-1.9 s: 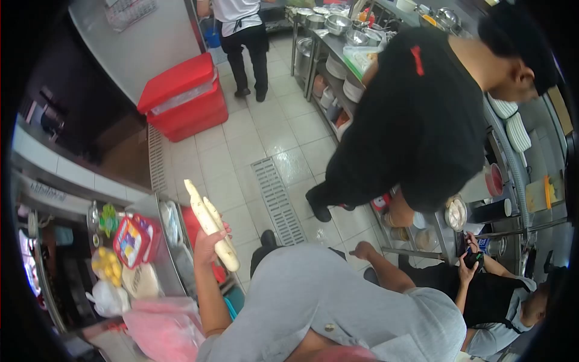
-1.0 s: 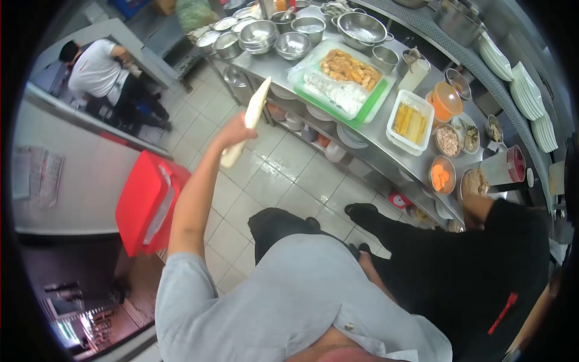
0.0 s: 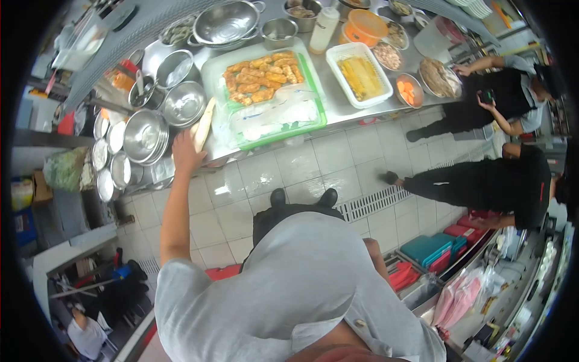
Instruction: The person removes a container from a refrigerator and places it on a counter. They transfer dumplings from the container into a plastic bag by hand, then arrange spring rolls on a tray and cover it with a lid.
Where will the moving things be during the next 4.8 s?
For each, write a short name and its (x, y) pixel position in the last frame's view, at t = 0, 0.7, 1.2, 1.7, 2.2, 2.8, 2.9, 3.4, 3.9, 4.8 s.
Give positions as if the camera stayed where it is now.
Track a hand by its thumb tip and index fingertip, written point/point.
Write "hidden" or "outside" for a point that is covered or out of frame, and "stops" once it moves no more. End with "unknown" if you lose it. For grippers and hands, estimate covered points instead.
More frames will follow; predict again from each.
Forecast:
bunch of long peeled white roots: (203, 127) (272, 164) hidden hidden hidden hidden hidden hidden hidden hidden
left hand: (203, 153)/(188, 131) (324, 161)/(330, 142) (446, 219)/(442, 216) (485, 216)/(476, 217) (498, 201)/(495, 198) (486, 154)/(485, 153) (492, 156)/(490, 154) (496, 162)/(497, 162) (505, 158)/(504, 157) (514, 136)/(513, 136)
right hand: (359, 240)/(360, 242) (358, 272)/(344, 274) (418, 276)/(417, 271) (484, 212)/(490, 210) (484, 214)/(482, 216) (506, 194)/(504, 198) (509, 192)/(507, 196) (515, 193)/(512, 194) (517, 177)/(515, 178) (534, 163)/(534, 168)

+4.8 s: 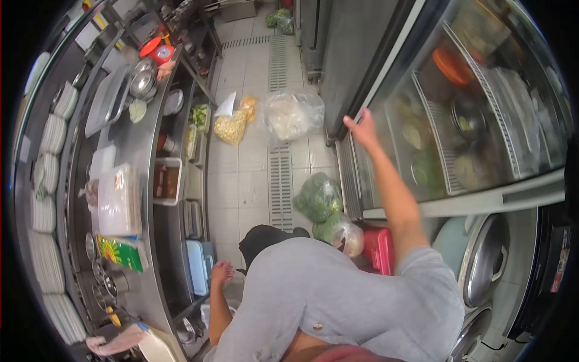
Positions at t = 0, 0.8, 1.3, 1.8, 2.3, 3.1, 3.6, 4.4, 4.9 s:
grey refrigerator door: (355, 59) (366, 5) outside stops
knotted plastic bag with blue-white packets: hidden hidden outside outside outside (342, 4) (360, 35) (378, 29) (378, 29)
left hand: (229, 262)/(229, 264) (232, 98)/(230, 101) (281, 80)/(270, 86) (288, 60)/(282, 65) outside outside (358, 33)/(364, 37) (337, 22)/(344, 25) (304, 18)/(311, 20)
right hand: (344, 119)/(362, 109) (340, 33)/(361, 35) (328, 35)/(338, 31) outside outside outside (332, 44)/(346, 47) outside outside

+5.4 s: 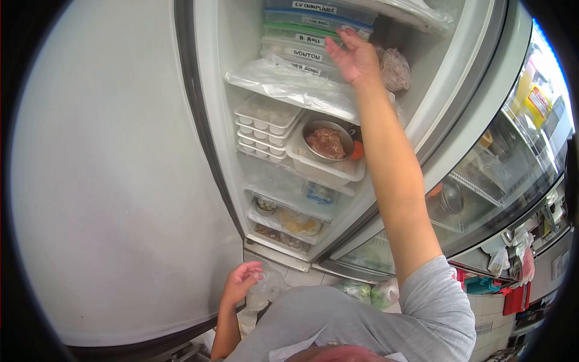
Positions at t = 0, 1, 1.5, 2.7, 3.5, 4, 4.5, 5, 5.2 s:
green-lidded container labeled B. ROLL: (308, 39) (308, 39) (312, 39) (303, 48) (295, 87) (276, 111) (279, 108) (277, 117) (277, 121)
clear container labeled S.V DUMPLINGS: (317, 6) (317, 6) (317, 6) hidden (312, 13) (311, 23) (302, 28) (278, 76) (283, 78)
blue-lidded container: (313, 20) (313, 20) (313, 20) (313, 20) (310, 30) (313, 39) stops
left hand: (257, 275)/(259, 265) (269, 190)/(268, 168) (310, 63)/(312, 48) (299, 51)/(304, 35) (286, 93)/(318, 72) (261, 132)/(271, 98) (278, 120)/(220, 65) (278, 115)/(201, 52) (268, 115)/(206, 57)
right hand: (344, 33)/(349, 26) (358, 24)/(359, 21) (354, 44)/(352, 43) (340, 67)/(347, 54) (359, 36)/(373, 31) (364, 20)/(364, 26) (363, 25)/(368, 33) (374, 85)/(382, 108) (390, 99)/(381, 123)

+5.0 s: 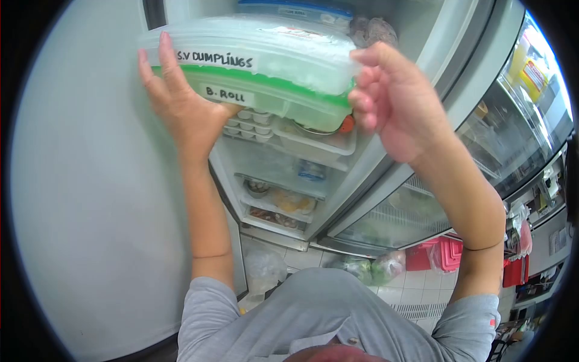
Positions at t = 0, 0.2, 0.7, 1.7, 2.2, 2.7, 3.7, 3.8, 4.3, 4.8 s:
grey refrigerator door: (95, 195) (95, 195) (95, 195) (95, 195) (95, 195) (95, 195) (164, 220) (199, 251) (336, 259) (473, 279)
green-lidded container labeled B. ROLL: (258, 95) (260, 99) (260, 108) (320, 264) (364, 356) outside (390, 357) (406, 360) (439, 350) (479, 339)
clear container labeled S.V DUMPLINGS: (253, 51) (262, 53) (266, 54) (323, 164) (386, 309) (412, 330) (435, 321) (450, 326) (476, 334) (498, 338)
left hand: (256, 91)/(167, 35) (247, 93)/(173, 39) (210, 123)/(154, 65) (177, 218)/(176, 159) (289, 353)/(277, 296) outside/(324, 314) (202, 324)/(196, 315) (225, 333)/(220, 319) (298, 322)/(295, 318) (390, 294)/(387, 290)
right hand: (359, 49)/(370, 73) (379, 65)/(370, 91) (351, 109)/(319, 90) (397, 262)/(369, 222) (399, 336)/(388, 310) (406, 354)/(405, 327) (429, 349)/(427, 333) (435, 354)/(435, 339) outside/(453, 360) outside

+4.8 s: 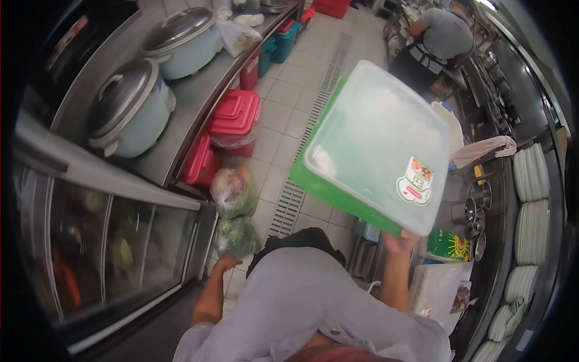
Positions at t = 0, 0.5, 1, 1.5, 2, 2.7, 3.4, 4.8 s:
green-lidded container labeled B. ROLL: (344, 197) (367, 110) (362, 50) (353, 10) outside outside outside outside
clear container labeled S.V DUMPLINGS: (380, 147) (392, 84) (382, 37) (366, 4) outside outside outside outside
left hand: (239, 255)/(236, 252) (405, 63)/(417, 59) outside outside outside outside outside outside
right hand: (394, 243)/(400, 203) (407, 132)/(409, 115) (393, 61)/(397, 58) (376, 22)/(376, 23) outside outside outside outside/(409, 3)

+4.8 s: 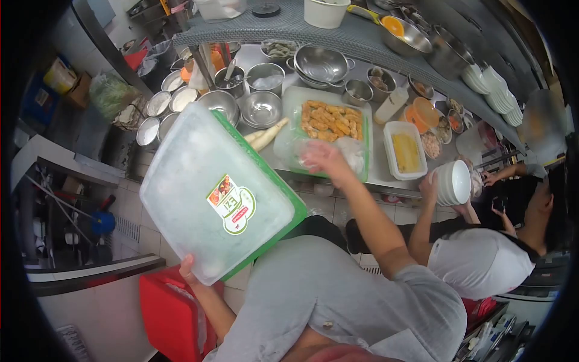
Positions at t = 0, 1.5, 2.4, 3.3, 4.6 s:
green-lidded container labeled B. ROLL: (276, 195) (242, 165) (282, 149) (322, 186) (280, 157)
clear container labeled S.V DUMPLINGS: (215, 192) (212, 197) (233, 169) (330, 136) (276, 106)
steel colander with handles: (321, 65) (292, 51) (325, 57) stops
left hand: (188, 259)/(193, 234) (212, 264)/(208, 240) (206, 232)/(207, 214) (289, 150)/(293, 132) (238, 129)/(240, 113)
right hand: (310, 153)/(308, 145) (267, 57)/(273, 45) (309, 99)/(309, 86) (370, 157)/(367, 147) (323, 122)/(324, 107)

